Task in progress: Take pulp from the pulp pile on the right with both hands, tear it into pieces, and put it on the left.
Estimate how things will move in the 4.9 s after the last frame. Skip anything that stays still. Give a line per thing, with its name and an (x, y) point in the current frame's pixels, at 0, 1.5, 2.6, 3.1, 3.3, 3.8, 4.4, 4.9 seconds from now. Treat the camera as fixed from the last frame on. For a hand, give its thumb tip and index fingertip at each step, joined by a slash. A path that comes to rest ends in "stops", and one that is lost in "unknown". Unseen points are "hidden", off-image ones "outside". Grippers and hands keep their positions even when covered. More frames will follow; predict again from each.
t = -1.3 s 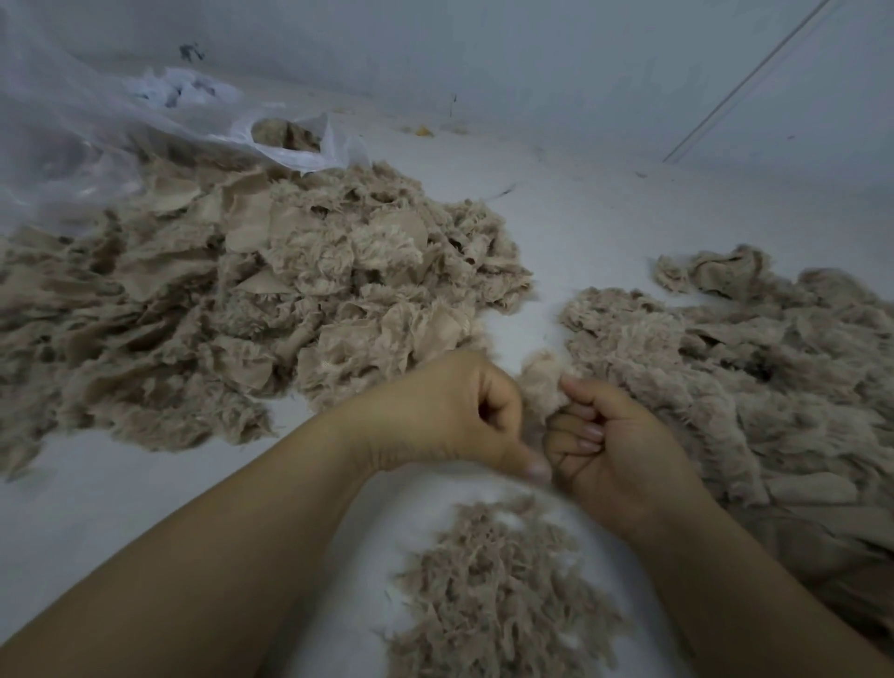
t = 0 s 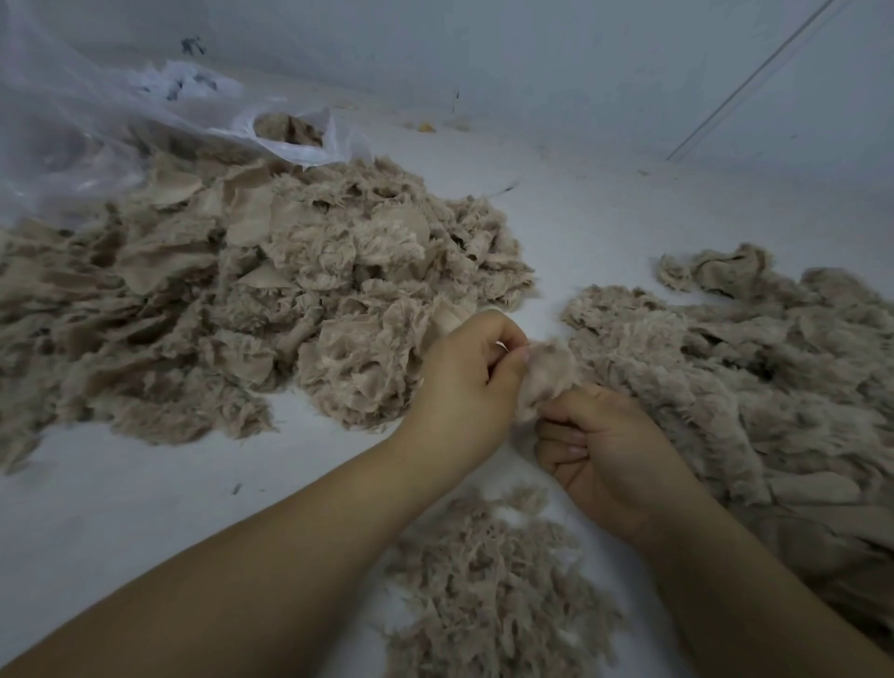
beige pulp piece: hidden hidden hidden (563, 351) (534, 347) (543, 362) (554, 384) (541, 370)
left hand: (516, 346)/(517, 361) (581, 371)/(601, 360) (559, 347)/(582, 343) (547, 389)/(555, 389) (488, 347)/(496, 347) (533, 349)/(540, 345) (523, 380)/(525, 387) (531, 339)/(537, 350)
right hand: (533, 400)/(564, 403) (598, 371)/(593, 363) (593, 364)/(579, 337) (595, 360)/(562, 340) (598, 366)/(568, 345) (583, 363)/(562, 337) (585, 365)/(592, 386) (549, 369)/(541, 382)

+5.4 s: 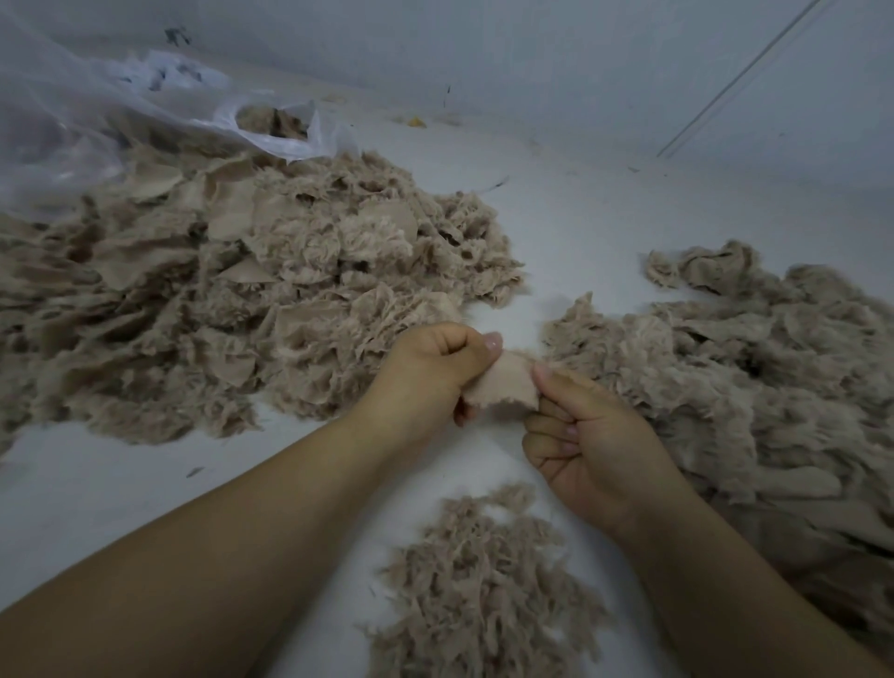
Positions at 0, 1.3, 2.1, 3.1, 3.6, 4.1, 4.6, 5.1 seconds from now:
beige pulp piece: (503, 383) (432, 319) hidden hidden hidden hidden hidden hidden
beige pulp piece: hidden hidden hidden (545, 372) (532, 377) (531, 371) (522, 374) (535, 367)
left hand: (499, 338)/(492, 372) (398, 344)/(396, 341) (548, 349)/(564, 352) (520, 351)/(551, 360) (497, 379)/(533, 374) (515, 360)/(504, 337) (514, 362)/(496, 343) (491, 379)/(476, 368)
right hand: (535, 367)/(548, 386) (548, 365)/(530, 364) (573, 361)/(566, 332) (561, 368)/(564, 371) (547, 354)/(549, 372) (545, 356)/(547, 389) (538, 359)/(526, 368) (556, 356)/(567, 378)

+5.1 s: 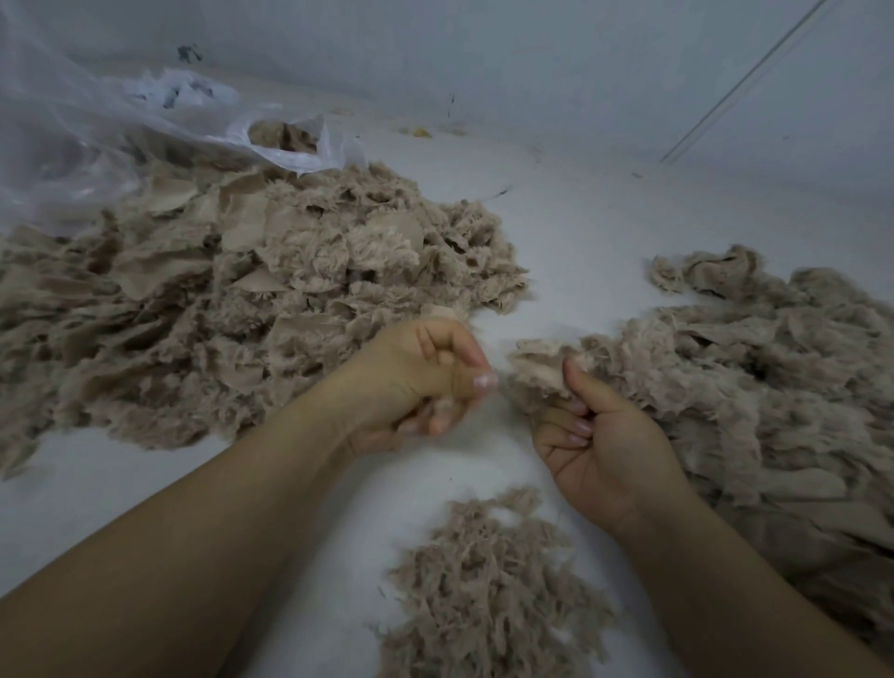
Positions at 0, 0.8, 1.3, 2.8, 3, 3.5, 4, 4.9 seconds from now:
beige pulp piece: (541, 372) (520, 396) (424, 332) hidden hidden hidden hidden hidden
beige pulp piece: hidden hidden (538, 358) (538, 358) (538, 358) (537, 366) (537, 387) (532, 378)
left hand: (497, 384)/(482, 373) (512, 372)/(485, 410) (400, 350)/(400, 337) (469, 353)/(472, 354) (489, 365)/(499, 347) (512, 354)/(518, 359) (521, 398)/(517, 400) (524, 386)/(522, 382)
right hand: (561, 361)/(572, 382) (542, 364)/(515, 375) (568, 365)/(554, 380) (554, 375)/(556, 360) (552, 374)/(548, 357) (551, 375)/(552, 366) (553, 370)/(568, 388) (560, 361)/(556, 366)

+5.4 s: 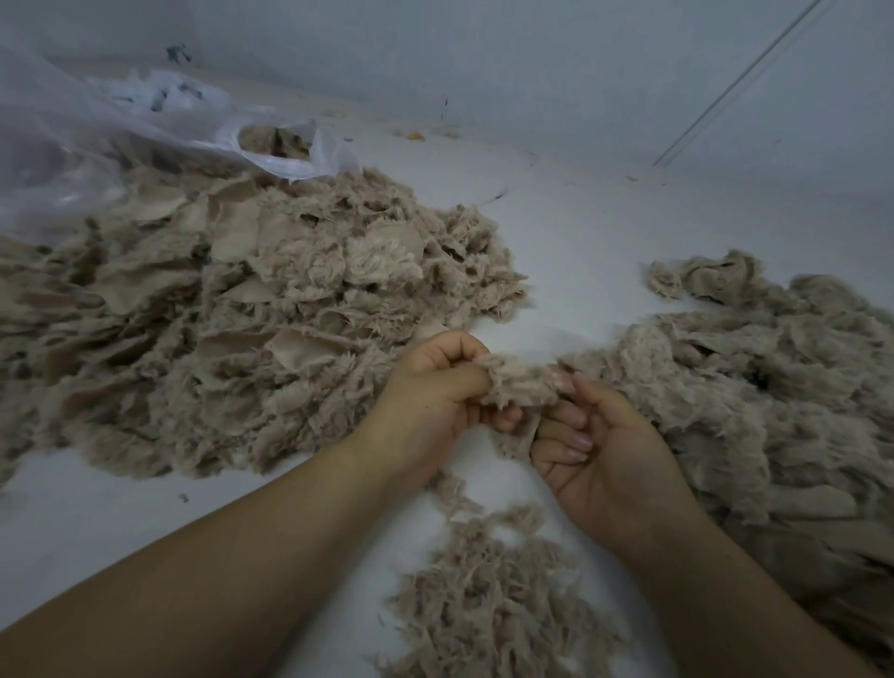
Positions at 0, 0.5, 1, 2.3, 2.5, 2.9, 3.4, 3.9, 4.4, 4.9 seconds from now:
beige pulp piece: (521, 383) (524, 395) (522, 409) (523, 387) (534, 380) (521, 385) (430, 337) (412, 337) (412, 337) hidden
beige pulp piece: hidden hidden hidden hidden (512, 434) (512, 434) (512, 434) (527, 442) (514, 402) (510, 391)
left hand: (501, 387)/(493, 376) (511, 388)/(536, 368) (518, 352)/(510, 397) (529, 388)/(509, 351) (509, 368)/(510, 367) (485, 356)/(507, 358) (415, 344)/(422, 362) (533, 465)/(530, 432) (508, 372)/(514, 375) (489, 373)/(499, 351)
right hand: (565, 372)/(556, 379) (536, 392)/(514, 391) (525, 391)/(491, 384) (545, 376)/(524, 386) (557, 373)/(554, 401) (574, 372)/(555, 387) (572, 377)/(558, 384) (571, 377)/(536, 374) (532, 387)/(503, 382) (561, 372)/(552, 398)

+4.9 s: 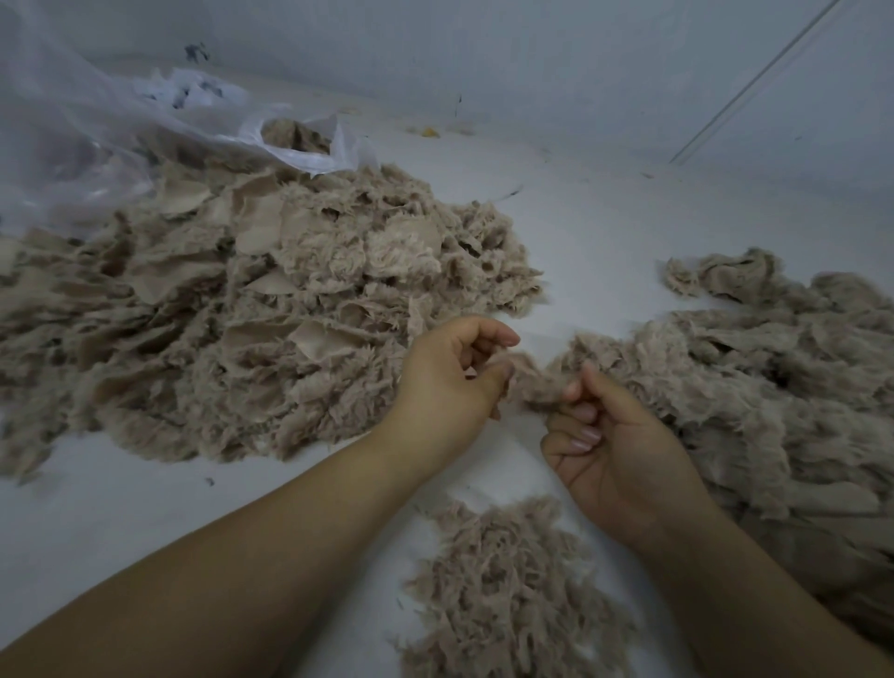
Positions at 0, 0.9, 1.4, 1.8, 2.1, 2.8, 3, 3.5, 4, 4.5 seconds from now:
beige pulp piece: (528, 383) (535, 394) (456, 351) hidden hidden hidden hidden hidden hidden hidden
beige pulp piece: hidden hidden (548, 395) (554, 394) (558, 393) (560, 389) (528, 379) (559, 380) (560, 405) (545, 397)
left hand: (506, 366)/(517, 343) (528, 358)/(512, 340) (430, 363)/(446, 361) (552, 390)/(521, 379) (546, 375)/(541, 388) (542, 377)/(540, 394) (514, 365)/(508, 381) (518, 367)/(534, 375) (538, 396)/(551, 378) (529, 368)/(535, 395)
right hand: (578, 365)/(569, 391) (550, 379)/(522, 373) (581, 371)/(561, 380) (596, 369)/(580, 377) (588, 368)/(567, 369) (591, 374)/(595, 394) (593, 373)/(597, 395) (574, 360)/(561, 382) (563, 375)/(575, 397) (549, 381)/(527, 389)

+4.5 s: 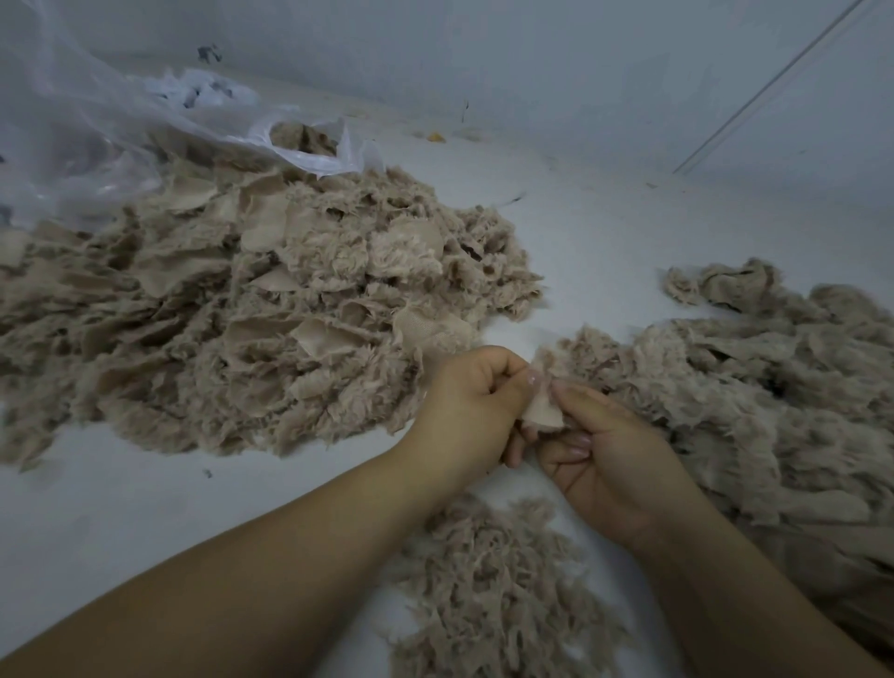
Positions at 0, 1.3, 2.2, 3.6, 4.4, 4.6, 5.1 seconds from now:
beige pulp piece: (542, 400) (442, 367) hidden hidden hidden hidden hidden
beige pulp piece: hidden hidden (553, 393) (537, 378) (440, 351) (440, 351) hidden
beige pulp piece: (591, 351) (591, 351) (591, 351) (591, 351) (603, 352) (580, 367) (539, 387)
left hand: (527, 370)/(532, 397) (536, 396)/(542, 400) (539, 359)/(529, 361) (510, 352)/(510, 374) (562, 356)/(601, 317) (555, 360)/(578, 365) (515, 368)/(526, 378)
right hand: (547, 384)/(524, 391) (601, 375)/(596, 393) (560, 372)/(562, 390) (588, 370)/(577, 385) (592, 364)/(570, 346) (591, 362)/(576, 338) (596, 375)/(600, 395)

